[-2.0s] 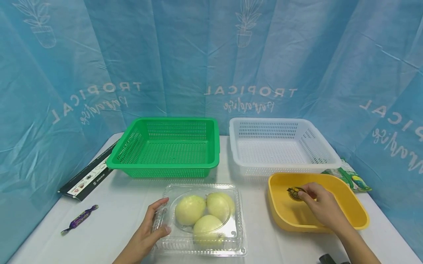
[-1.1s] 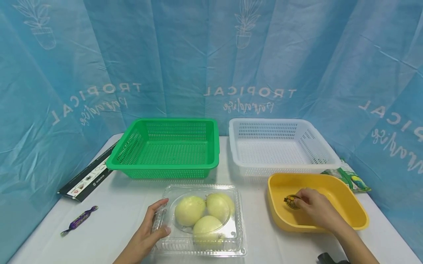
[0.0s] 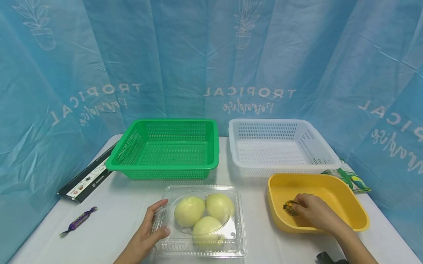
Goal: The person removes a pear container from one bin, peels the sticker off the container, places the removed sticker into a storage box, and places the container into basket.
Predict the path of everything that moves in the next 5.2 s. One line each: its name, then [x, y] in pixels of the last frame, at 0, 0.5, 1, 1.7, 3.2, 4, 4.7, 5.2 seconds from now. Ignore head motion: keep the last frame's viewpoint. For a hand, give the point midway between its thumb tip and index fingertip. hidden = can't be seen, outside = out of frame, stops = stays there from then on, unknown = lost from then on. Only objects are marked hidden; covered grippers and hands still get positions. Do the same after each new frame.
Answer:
right hand: [286, 207] [285, 207] [284, 206] [283, 199] [294, 175] [303, 157] [307, 150] [306, 150]

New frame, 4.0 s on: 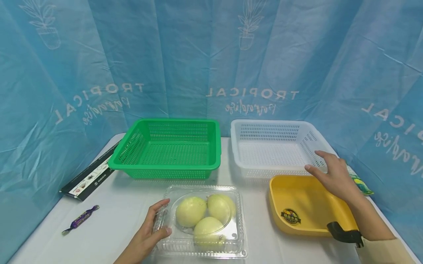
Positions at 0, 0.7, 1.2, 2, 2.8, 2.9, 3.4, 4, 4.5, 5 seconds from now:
right hand: [305, 159] [309, 152] [309, 151] [317, 154] stops

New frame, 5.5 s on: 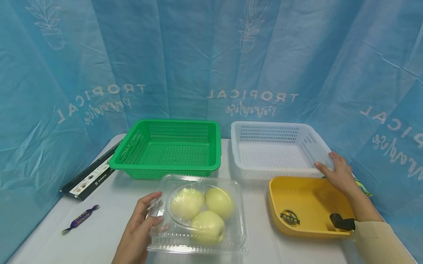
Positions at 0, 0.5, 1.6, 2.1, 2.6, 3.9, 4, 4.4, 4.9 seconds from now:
clear plastic container of pears: [199, 214] [210, 197] [225, 167] [228, 161] [234, 156] [254, 145] [255, 145] [259, 143] [267, 141]
left hand: [158, 202] [164, 185] [183, 159] [188, 153] [196, 147] [218, 133] [220, 132] [225, 130] [235, 127]

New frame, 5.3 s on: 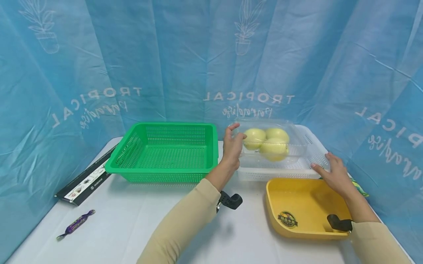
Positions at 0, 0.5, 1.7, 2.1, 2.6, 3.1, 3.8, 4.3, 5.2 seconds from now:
clear plastic container of pears: [270, 144] [272, 147] [270, 153] [270, 153] [270, 153] [271, 154] stops
left hand: [237, 129] [241, 131] [247, 138] [248, 139] [249, 139] [249, 141] [249, 145] stops

